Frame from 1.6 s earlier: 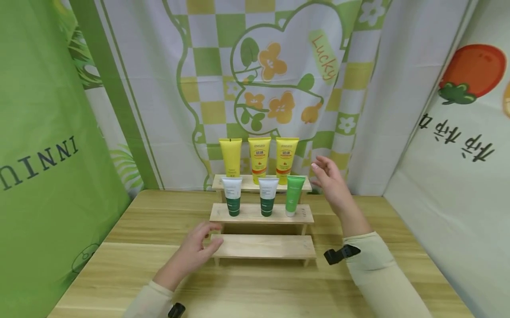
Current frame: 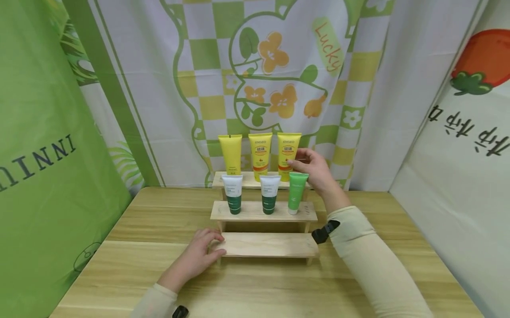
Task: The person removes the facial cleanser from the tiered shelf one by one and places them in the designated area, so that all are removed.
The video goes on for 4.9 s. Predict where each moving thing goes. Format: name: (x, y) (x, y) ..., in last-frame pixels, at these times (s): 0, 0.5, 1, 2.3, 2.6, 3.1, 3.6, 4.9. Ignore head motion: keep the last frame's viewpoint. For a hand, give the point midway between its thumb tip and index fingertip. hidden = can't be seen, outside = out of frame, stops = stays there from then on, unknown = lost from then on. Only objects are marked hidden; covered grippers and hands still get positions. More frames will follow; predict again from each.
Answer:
yellow tube with orange band: (287, 155) (302, 154) (344, 157) (344, 219) stops
right hand: (293, 157) (306, 156) (346, 158) (349, 213) (349, 214) (349, 214) (352, 206) (283, 155)

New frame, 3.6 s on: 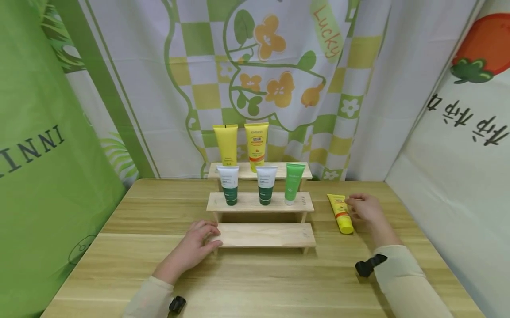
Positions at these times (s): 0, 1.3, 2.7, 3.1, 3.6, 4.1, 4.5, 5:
yellow tube with orange band: (257, 147) (257, 147) (256, 146) (262, 142) (289, 135) (324, 136) (360, 159) (364, 192)
right hand: (349, 197) (279, 146) (265, 146) (271, 143) (297, 136) (331, 138) (367, 160) (371, 190)

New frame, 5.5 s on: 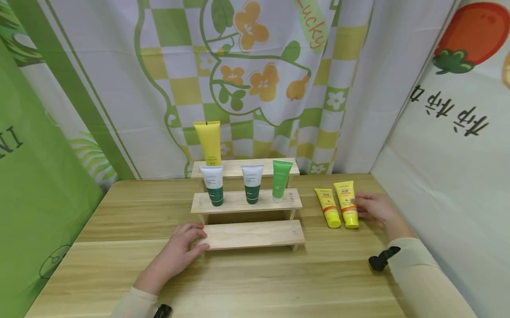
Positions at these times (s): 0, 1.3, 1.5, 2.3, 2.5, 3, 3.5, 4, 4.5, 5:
plain yellow tube: (210, 144) (210, 144) (210, 144) (210, 144) (210, 144) (210, 144) (210, 144) (209, 146) (208, 145) (232, 127)
right hand: (354, 197) (354, 201) (356, 200) (318, 160) (299, 150) (250, 134) (225, 137) (221, 138) (219, 137) (245, 116)

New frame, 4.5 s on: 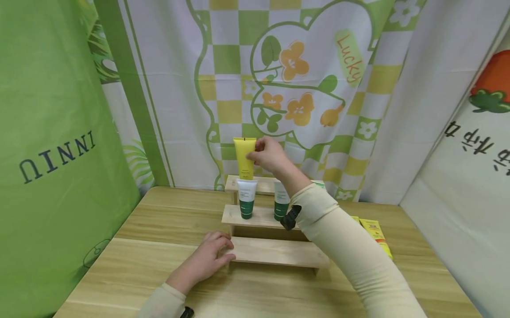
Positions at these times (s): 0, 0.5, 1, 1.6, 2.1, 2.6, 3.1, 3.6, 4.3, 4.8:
plain yellow tube: (245, 158) (272, 144) (339, 142) (396, 181) (410, 218) (407, 238) (405, 239) (411, 240) stops
right hand: (255, 152) (282, 135) (346, 134) (403, 170) (412, 202) (408, 223) (405, 227) (410, 220) (356, 196) (328, 200)

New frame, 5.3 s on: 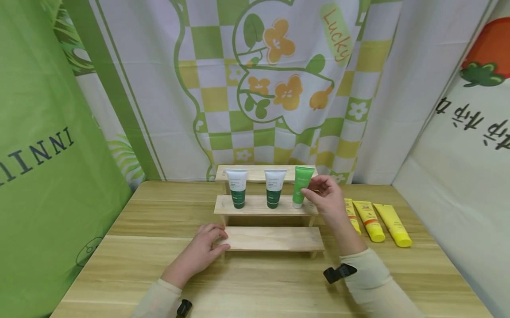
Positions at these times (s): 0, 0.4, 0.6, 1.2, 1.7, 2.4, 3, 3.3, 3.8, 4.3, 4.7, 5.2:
light green tube with white cap: (301, 187) (301, 187) (303, 189) (353, 207) (392, 232) (405, 264) (413, 272) (417, 276) stops
right hand: (310, 185) (309, 185) (311, 186) (361, 203) (397, 225) (405, 251) (413, 257) (417, 260) (413, 232) (337, 196) (300, 190) (289, 186)

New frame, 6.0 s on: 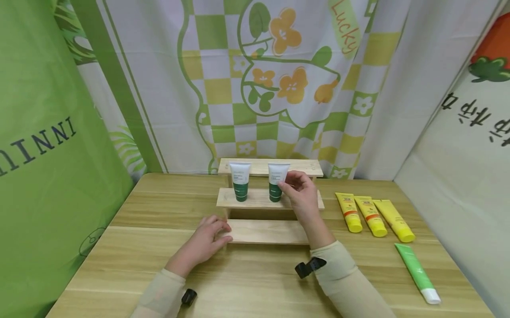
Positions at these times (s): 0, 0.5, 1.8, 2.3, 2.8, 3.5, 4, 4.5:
white and dark green tube: (277, 182) (279, 185) (382, 239) (384, 256) (384, 260) (385, 262) stops
right hand: (285, 179) (287, 180) (386, 228) (387, 245) (386, 247) (342, 218) (273, 187) (249, 174)

